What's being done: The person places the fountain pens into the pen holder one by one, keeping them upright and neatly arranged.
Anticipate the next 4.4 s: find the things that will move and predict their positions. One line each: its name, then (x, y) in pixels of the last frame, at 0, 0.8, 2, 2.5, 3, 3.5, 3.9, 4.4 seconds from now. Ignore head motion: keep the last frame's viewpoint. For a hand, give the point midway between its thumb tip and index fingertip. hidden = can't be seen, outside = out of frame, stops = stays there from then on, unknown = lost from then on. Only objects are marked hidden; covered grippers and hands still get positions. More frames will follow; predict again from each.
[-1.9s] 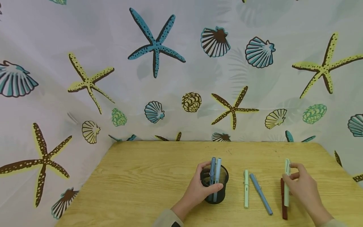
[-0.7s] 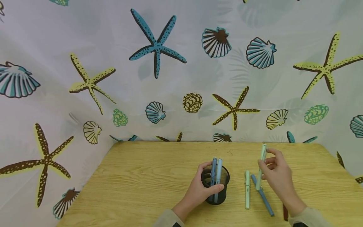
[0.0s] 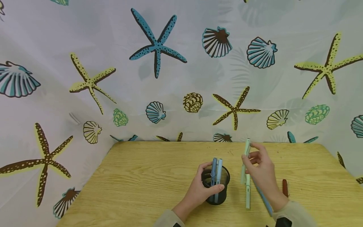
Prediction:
pale green fountain pen: (245, 161) (236, 157) (223, 178) stops
right hand: (229, 146) (223, 143) (214, 156) (216, 158) (224, 161) (230, 164) (237, 165) (244, 168)

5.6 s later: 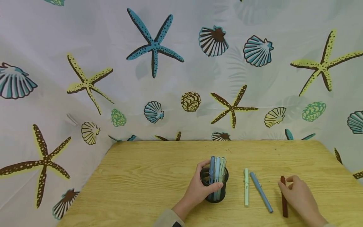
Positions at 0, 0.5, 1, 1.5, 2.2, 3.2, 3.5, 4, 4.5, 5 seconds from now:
dark red fountain pen: (284, 197) (284, 197) (286, 198) (287, 198) (283, 188) (273, 178) (267, 175) (256, 171) (245, 166) (238, 161)
right hand: (262, 174) (262, 179) (262, 180) (263, 178) (261, 168) (253, 159) (248, 157) (238, 155) (229, 151) (223, 147)

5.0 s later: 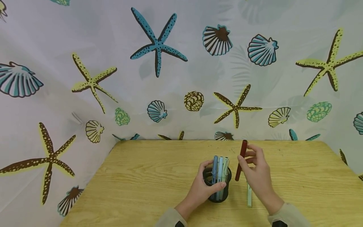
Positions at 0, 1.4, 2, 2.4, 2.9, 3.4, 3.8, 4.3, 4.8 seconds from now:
dark red fountain pen: (241, 161) (229, 168) (227, 176) stops
right hand: (226, 147) (214, 156) (215, 160) (220, 161) (228, 161) (236, 162) (240, 163) (242, 167) (244, 172)

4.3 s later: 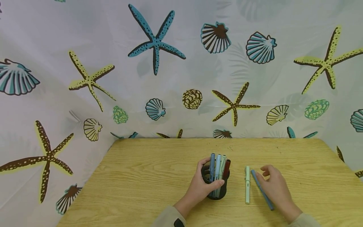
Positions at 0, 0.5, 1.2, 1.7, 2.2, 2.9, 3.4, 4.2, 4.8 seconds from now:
blue fountain pen: (262, 190) (262, 190) (263, 190) (265, 190) (267, 188) (266, 182) (261, 180) (254, 172) (246, 166)
right hand: (241, 165) (242, 170) (241, 173) (242, 175) (243, 173) (242, 167) (239, 163) (235, 157) (231, 152)

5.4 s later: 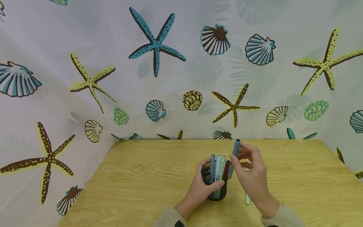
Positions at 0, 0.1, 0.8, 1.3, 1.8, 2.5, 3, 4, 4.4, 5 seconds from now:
blue fountain pen: (234, 159) (232, 159) (218, 167) (215, 173) (209, 176) stops
right hand: (220, 147) (218, 147) (206, 154) (203, 156) (204, 158) (214, 158) (220, 159) (225, 162) (227, 163) (229, 164)

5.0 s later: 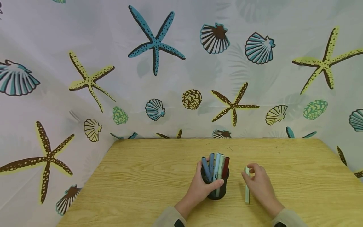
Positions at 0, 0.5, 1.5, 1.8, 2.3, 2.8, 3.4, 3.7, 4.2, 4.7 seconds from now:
pale green fountain pen: (247, 187) (248, 184) (254, 179) (254, 182) (252, 181) (249, 179) (246, 175) (244, 174) (235, 168) (229, 154)
right hand: (229, 163) (232, 166) (232, 169) (232, 168) (231, 166) (230, 164) (228, 160) (227, 159) (222, 155) (218, 147)

